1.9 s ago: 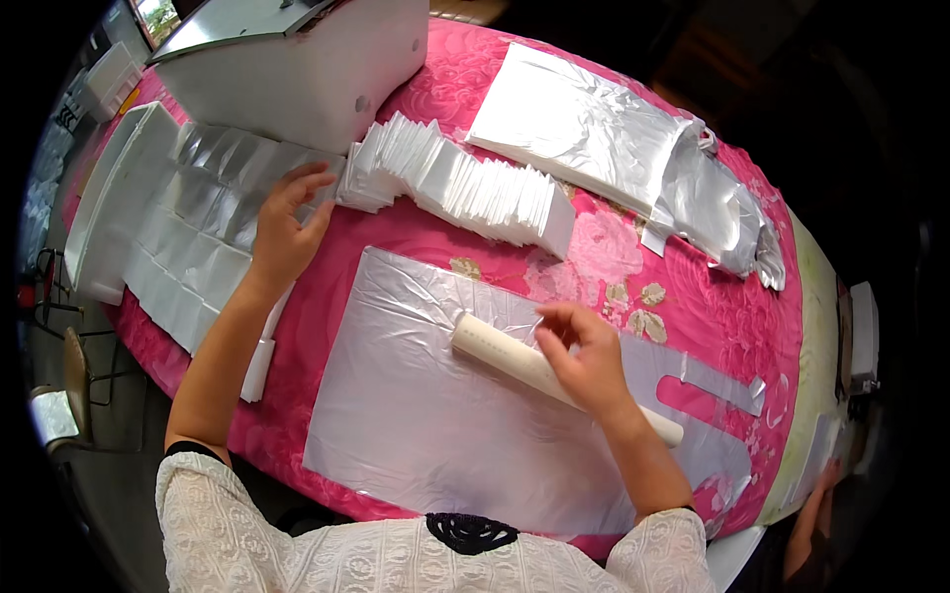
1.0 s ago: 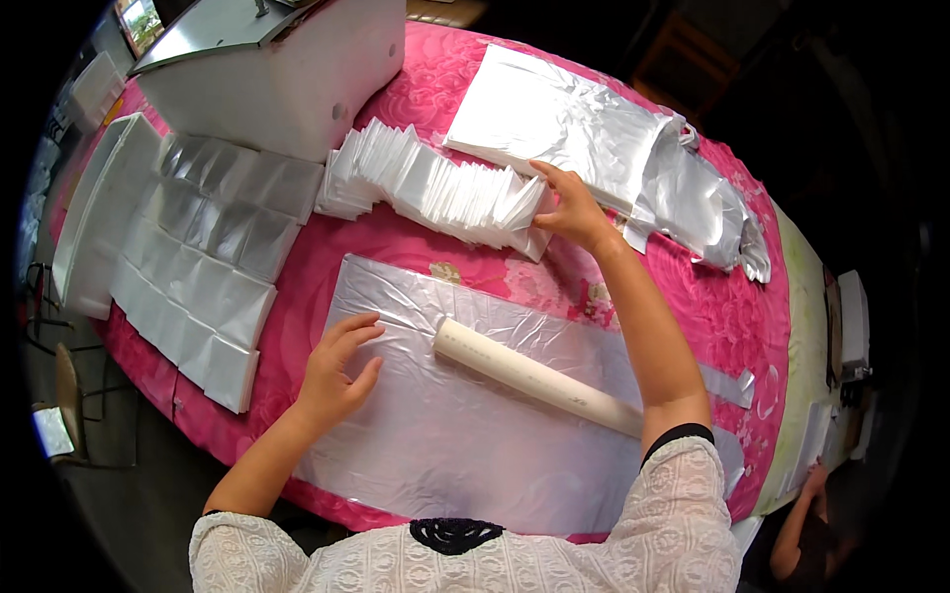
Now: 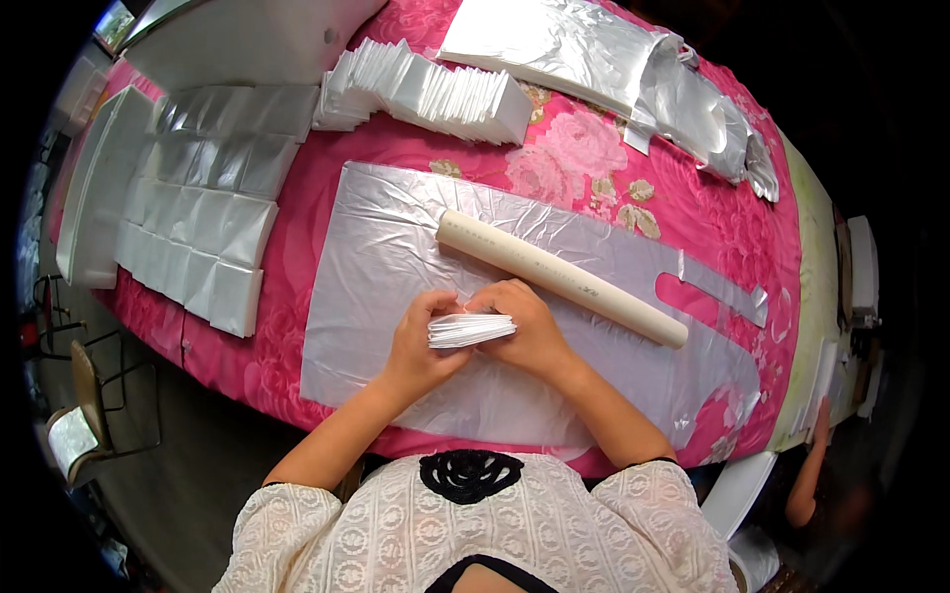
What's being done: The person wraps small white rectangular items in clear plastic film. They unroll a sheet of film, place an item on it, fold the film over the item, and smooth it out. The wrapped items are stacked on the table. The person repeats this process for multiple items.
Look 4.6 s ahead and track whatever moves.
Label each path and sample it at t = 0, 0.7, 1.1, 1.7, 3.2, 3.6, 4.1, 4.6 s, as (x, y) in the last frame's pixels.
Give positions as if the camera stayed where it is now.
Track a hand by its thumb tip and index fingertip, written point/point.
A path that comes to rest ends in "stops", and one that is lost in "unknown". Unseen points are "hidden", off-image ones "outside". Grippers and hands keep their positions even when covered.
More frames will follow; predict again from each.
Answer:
stack of folded white bags: (471, 329) (476, 331) (477, 334) (473, 359) (473, 363) (260, 152) (252, 107) (253, 109)
small folded white bag: hidden (518, 112) (520, 112) (490, 301) hidden hidden hidden hidden
left hand: (472, 350)/(452, 296) (465, 348)/(461, 299) (466, 350)/(464, 299) (467, 361)/(471, 346) (451, 383)/(450, 362) (246, 170)/(251, 172) (245, 114)/(244, 121) (239, 102)/(241, 109)
right hand: (472, 340)/(473, 309) (526, 126)/(530, 81) (523, 117)/(525, 91) (501, 313)/(504, 300) (494, 378)/(505, 318) (480, 388)/(484, 331) (475, 398)/(475, 343) (472, 400)/(467, 354)

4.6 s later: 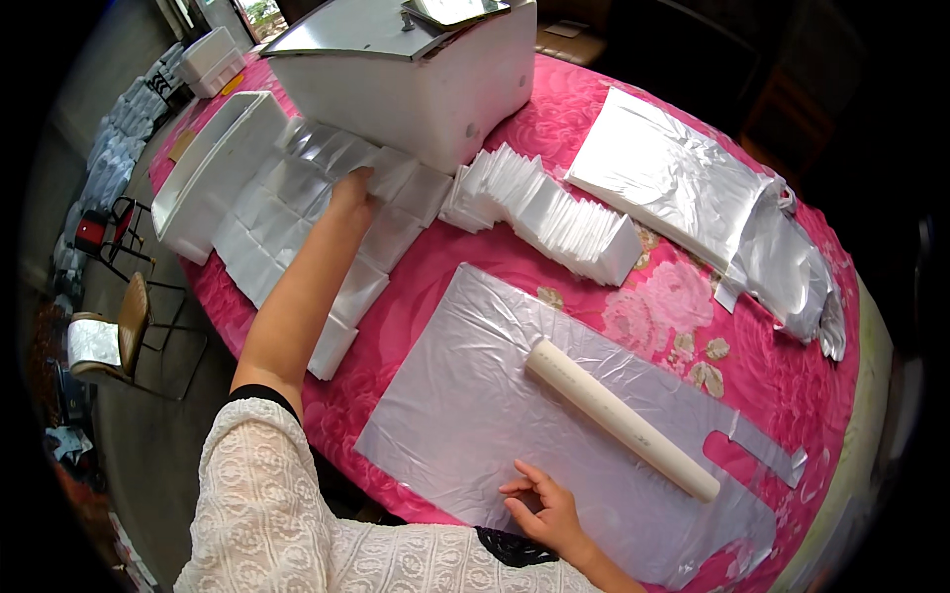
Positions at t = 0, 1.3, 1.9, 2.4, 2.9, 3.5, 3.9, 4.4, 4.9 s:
cream plastic pipe: (625, 420) (629, 430) (608, 505) (621, 522) (613, 505) (629, 512) (625, 509) (626, 516) (629, 519)
translucent plastic bag with handles: (557, 430) (557, 430) (557, 430) (630, 473) (558, 413) (551, 405) (570, 450) (570, 450) (581, 458)
left hand: (372, 160)/(371, 166) (503, 428)/(510, 381) (600, 524)/(636, 476) (622, 540)/(652, 501) (497, 437)/(495, 439) (435, 379)/(437, 371) (609, 521)/(643, 488) (603, 519)/(632, 481) (606, 522)/(634, 484)
right hand: (507, 502)/(517, 463) (641, 480)/(674, 445) (736, 511)/(756, 494) (727, 533)/(733, 539) (563, 580)/(592, 580) (573, 590)/(584, 589) (568, 591)/outside (682, 434)/(665, 441) (853, 453)/(852, 428)

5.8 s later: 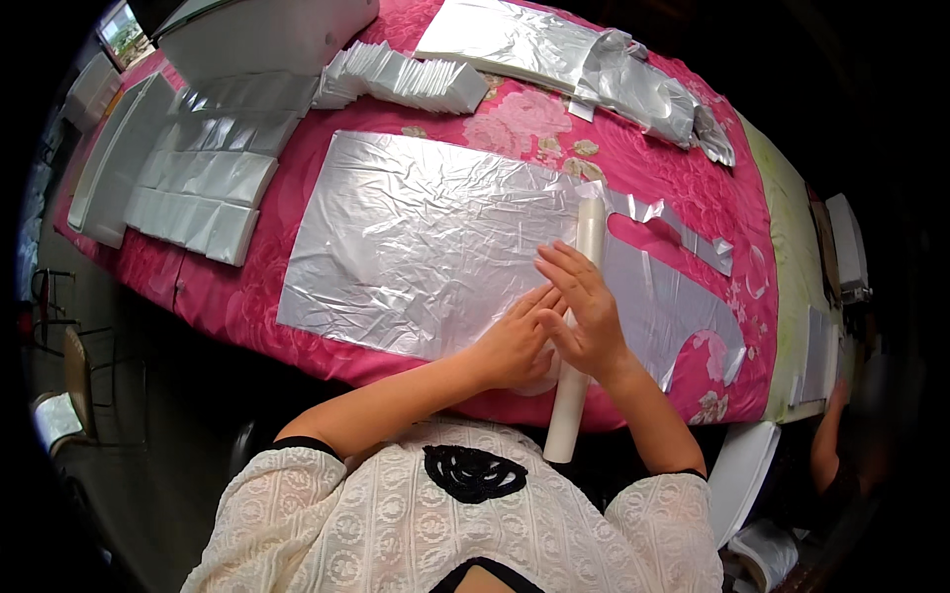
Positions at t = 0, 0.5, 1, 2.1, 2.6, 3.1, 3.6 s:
cream plastic pipe: (580, 319) (500, 310) (333, 269) (409, 291) (404, 354) (409, 365) (424, 342)
translucent plastic bag with handles: (445, 249) (407, 244) (335, 231) (435, 239) (439, 310) (483, 286) (511, 275)
left hand: (548, 351)/(570, 301) (360, 354)/(356, 309) (320, 383)/(295, 343) (376, 347)/(397, 358) (381, 418)/(390, 410) (360, 438)/(370, 430) (386, 371)/(390, 332)
right hand: (535, 313)/(542, 262) (435, 412)/(413, 371) (327, 312)/(310, 274) (382, 291)/(399, 265) (511, 222)/(510, 223) (562, 205)/(563, 209) (564, 197)/(565, 202)

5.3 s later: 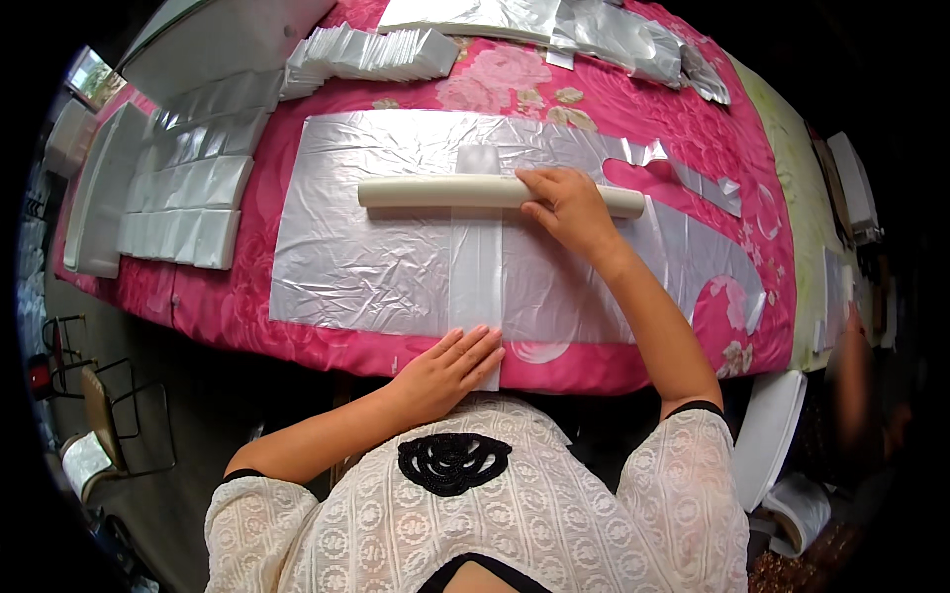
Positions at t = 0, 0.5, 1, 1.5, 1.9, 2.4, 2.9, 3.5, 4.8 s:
cream plastic pipe: (502, 191) (496, 158) stops
translucent plastic bag with handles: (477, 267) (474, 281) (474, 234) (475, 227) (474, 225) (477, 228) (478, 289) (471, 253) hidden
left hand: (468, 383)/(496, 349) (447, 392)/(475, 363) (449, 293)/(450, 259) (488, 329)/(471, 259) (486, 336)/(473, 269) (458, 286)/(464, 276) (456, 331)/(471, 301) (456, 271)/(425, 220) (380, 384)/(398, 390)
right hand: (528, 209)/(519, 172) (495, 339)/(466, 315) (497, 278)/(496, 280) (491, 269)/(504, 269) (495, 266)/(510, 231) (509, 256)/(490, 237) (502, 313)/(492, 302) (489, 254)/(505, 276) (361, 370)/(359, 315)

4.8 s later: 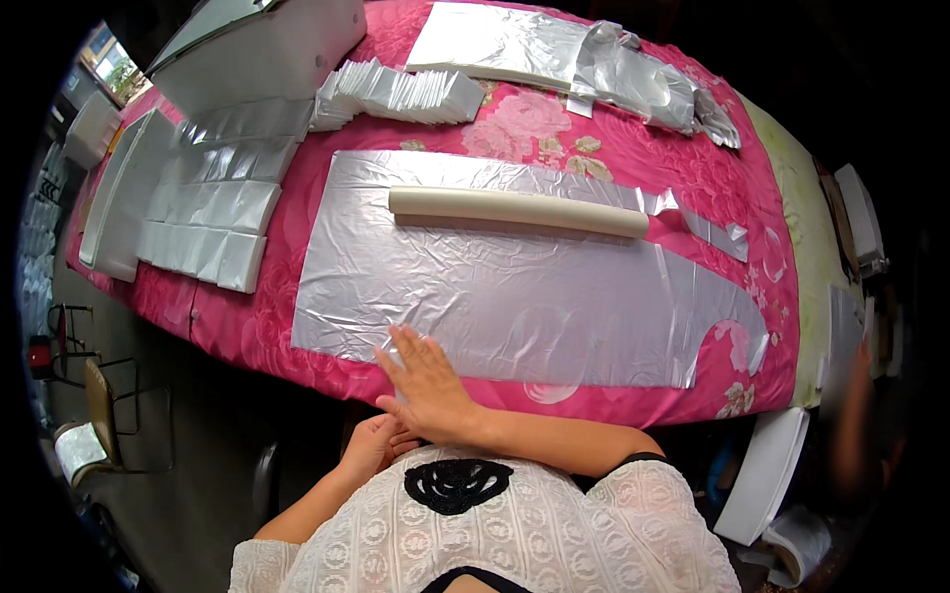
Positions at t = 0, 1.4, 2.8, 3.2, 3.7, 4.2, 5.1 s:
cream plastic pipe: (520, 208) (543, 293) (590, 318) (597, 322) (608, 327) (611, 325) (614, 316)
translucent plastic bag with handles: (512, 282) (512, 282) (523, 278) (497, 275) (532, 272) (532, 272) (486, 266)
left hand: (395, 414)/(412, 420) (528, 352)/(523, 283) (434, 276)/(437, 285) (390, 266)/(391, 273) (469, 260)/(494, 240) (565, 335)/(571, 281) (563, 336)/(570, 283)
right hand: (378, 400)/(380, 348) (565, 352)/(573, 315) (565, 421)/(598, 398) (570, 436)/(578, 436) (575, 443)/(584, 441) (581, 392)/(596, 402) (793, 169)/(775, 150)

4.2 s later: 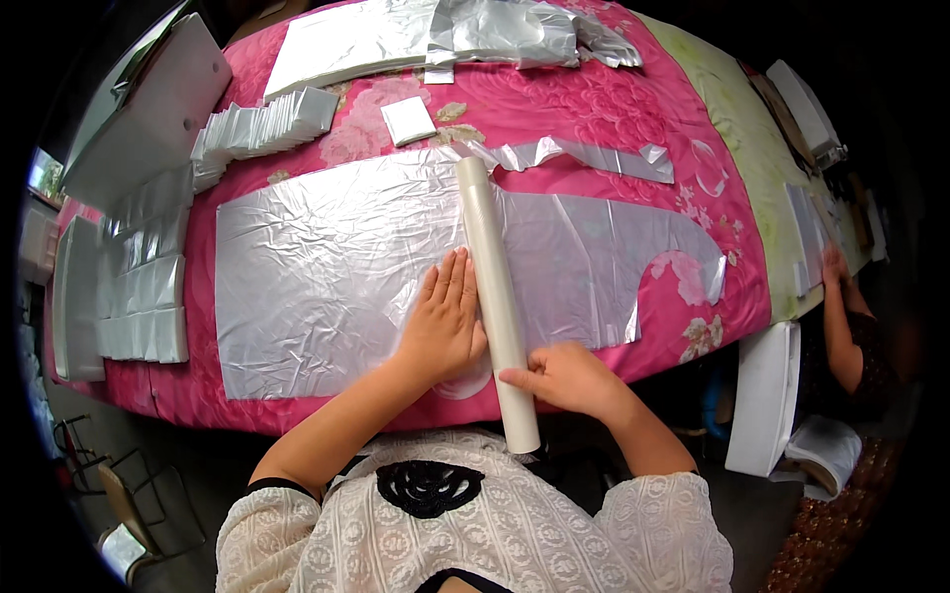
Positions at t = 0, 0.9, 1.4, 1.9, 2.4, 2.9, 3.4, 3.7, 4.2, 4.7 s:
cream plastic pipe: (497, 304) (496, 294) (496, 294) (496, 306) (297, 342) (245, 356) (209, 347) (242, 323) (277, 308) (328, 385)
translucent plastic bag with handles: (371, 274) (366, 273) (364, 257) (351, 277) (268, 292) (267, 284) (258, 266) (292, 231) (314, 234) (374, 319)
left hand: (474, 319)/(466, 262) (474, 321)/(466, 264) (490, 314)/(478, 261) (485, 315)/(469, 254) (218, 393)/(221, 348) (286, 431)/(242, 403) (236, 456)/(285, 417) (314, 439)/(320, 401) (307, 403)/(329, 376) (323, 449)/(355, 436)
right hand: (501, 378)/(532, 380) (696, 67)/(670, 53) (245, 363)/(242, 303) (511, 329)/(496, 283) (306, 430)/(281, 410) (236, 354)/(221, 327) (203, 294)/(217, 264) (226, 283)/(247, 246) (261, 310)/(285, 280) (390, 190)/(404, 178)

